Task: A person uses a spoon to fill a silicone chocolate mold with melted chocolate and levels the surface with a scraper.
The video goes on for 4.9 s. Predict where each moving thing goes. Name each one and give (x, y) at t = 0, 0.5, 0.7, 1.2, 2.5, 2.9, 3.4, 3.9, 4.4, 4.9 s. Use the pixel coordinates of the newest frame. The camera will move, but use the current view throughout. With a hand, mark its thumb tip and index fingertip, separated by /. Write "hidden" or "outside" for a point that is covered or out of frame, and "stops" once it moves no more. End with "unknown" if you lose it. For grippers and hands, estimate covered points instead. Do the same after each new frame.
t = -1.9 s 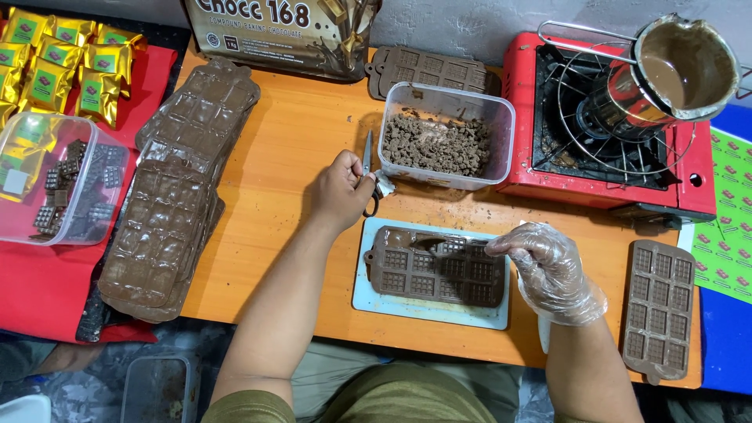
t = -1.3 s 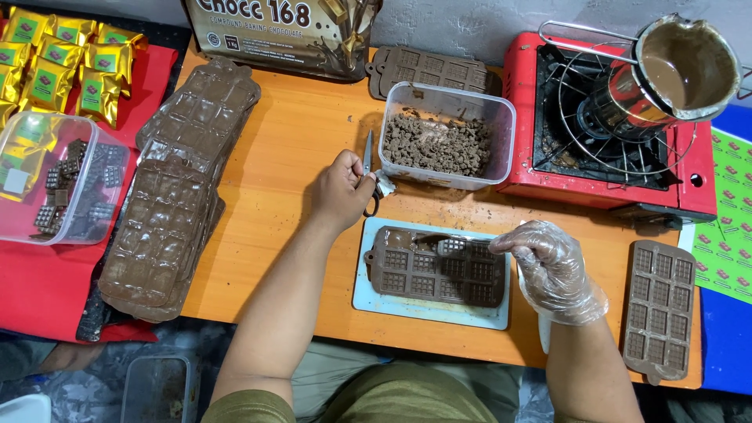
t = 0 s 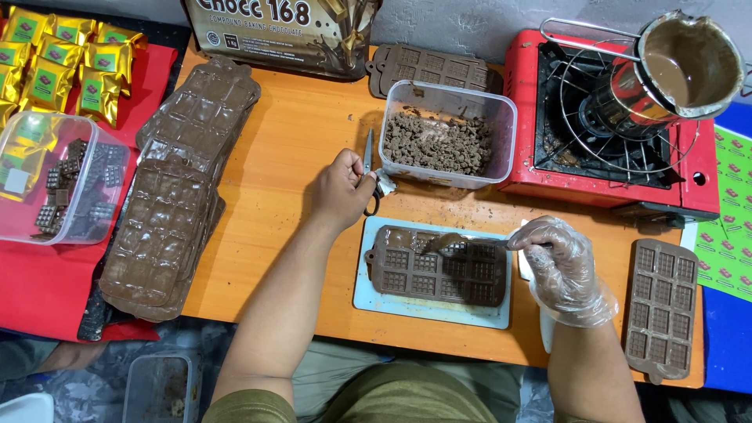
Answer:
right hand: (525, 245)/(524, 247) (531, 243)/(529, 250) (531, 242)/(524, 249) (528, 240)/(524, 246) (507, 242)/(508, 248) (508, 240)/(507, 245) (513, 241)/(513, 246) (510, 243)/(510, 249) (513, 240)/(511, 245) (517, 239)/(516, 245)

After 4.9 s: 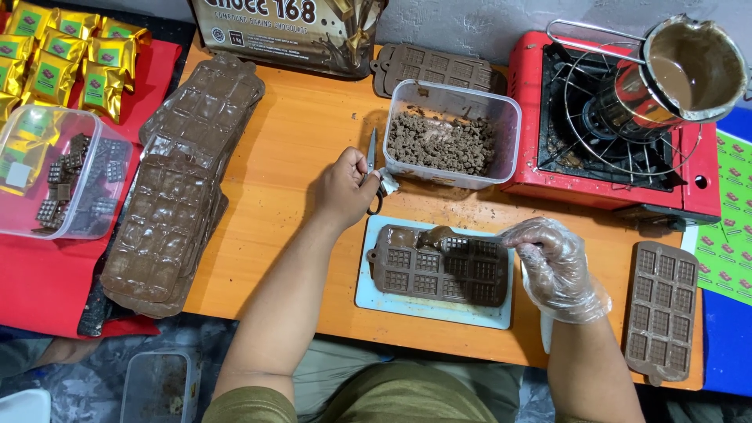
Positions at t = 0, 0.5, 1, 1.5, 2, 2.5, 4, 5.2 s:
metal spoon: (461, 236) (501, 228) (547, 222) outside (700, 76) (708, 86) outside (496, 247)
right hand: (519, 240)/(519, 247) (587, 224)/(570, 226) (643, 241)/(619, 235) outside outside/(746, 63) outside outside (577, 256)/(570, 260)

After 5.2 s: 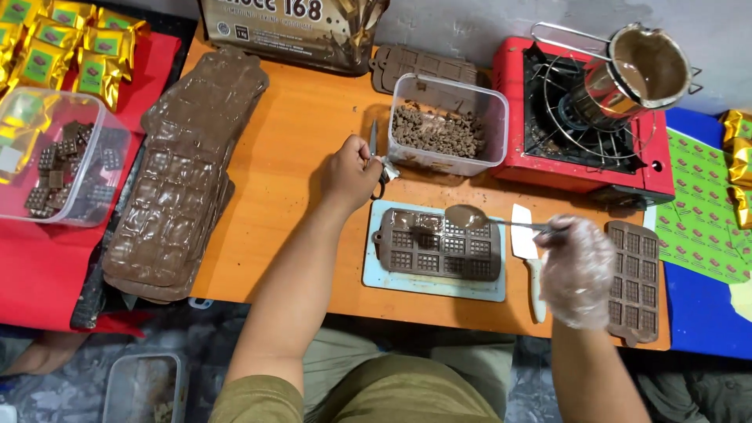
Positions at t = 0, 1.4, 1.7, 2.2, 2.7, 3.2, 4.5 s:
metal spoon: (493, 221) (465, 233) (470, 232) (474, 234) (468, 237) (462, 240) (482, 235)
right hand: (566, 223)/(560, 227) (517, 248)/(497, 251) (524, 246)/(504, 251) (531, 250)/(511, 253) (525, 254)/(503, 258) (517, 255)/(497, 260) (545, 258)/(527, 256)

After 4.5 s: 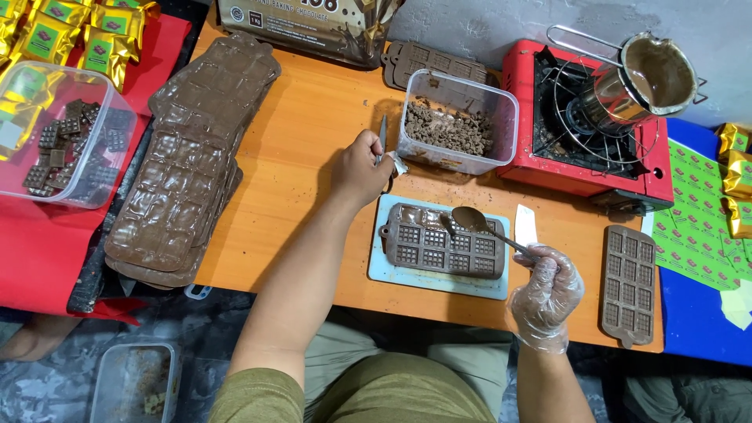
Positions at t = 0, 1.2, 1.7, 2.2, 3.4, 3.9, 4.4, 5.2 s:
metal spoon: (489, 231) (487, 234) (487, 234) (491, 235) (498, 236) (512, 228) (537, 215) (706, 74)
left hand: (384, 159)/(378, 159) (385, 159)/(378, 158) (387, 155)/(376, 158) (387, 155)/(376, 158) (388, 155)/(377, 159) (387, 161)/(379, 160) (391, 162)/(380, 160) (397, 151)/(386, 156)
right hand: (552, 256)/(533, 253) (525, 265)/(514, 263) (535, 270)/(533, 263) (537, 269)/(526, 265) (553, 264)/(537, 256) (575, 248)/(561, 239) (609, 234)/(594, 228) outside/(746, 78)

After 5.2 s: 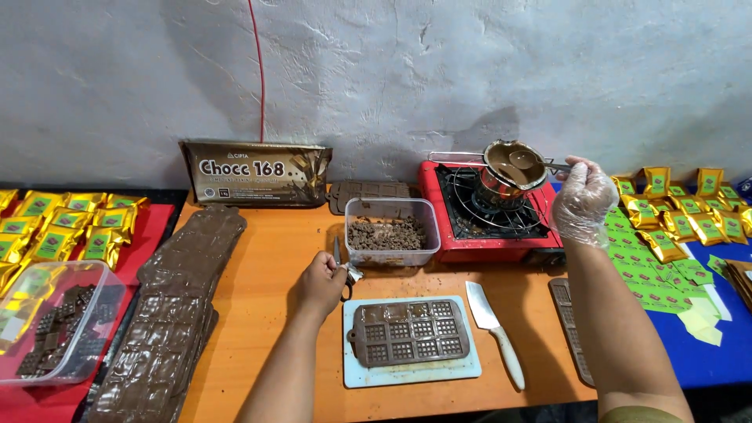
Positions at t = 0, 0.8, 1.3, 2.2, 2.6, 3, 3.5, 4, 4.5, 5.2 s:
metal spoon: (542, 163) (526, 170) (532, 169) (534, 169) (540, 163) (512, 196) (450, 278) (450, 288) (444, 293) (444, 293)
right hand: (582, 167)/(566, 160) (553, 166)/(541, 162) (568, 168)/(562, 163) (577, 172)/(568, 168) (593, 178)/(581, 173) (575, 207)/(565, 204) (491, 234)/(483, 247) (481, 255)/(473, 272) (477, 266)/(469, 287) (476, 264)/(468, 284)

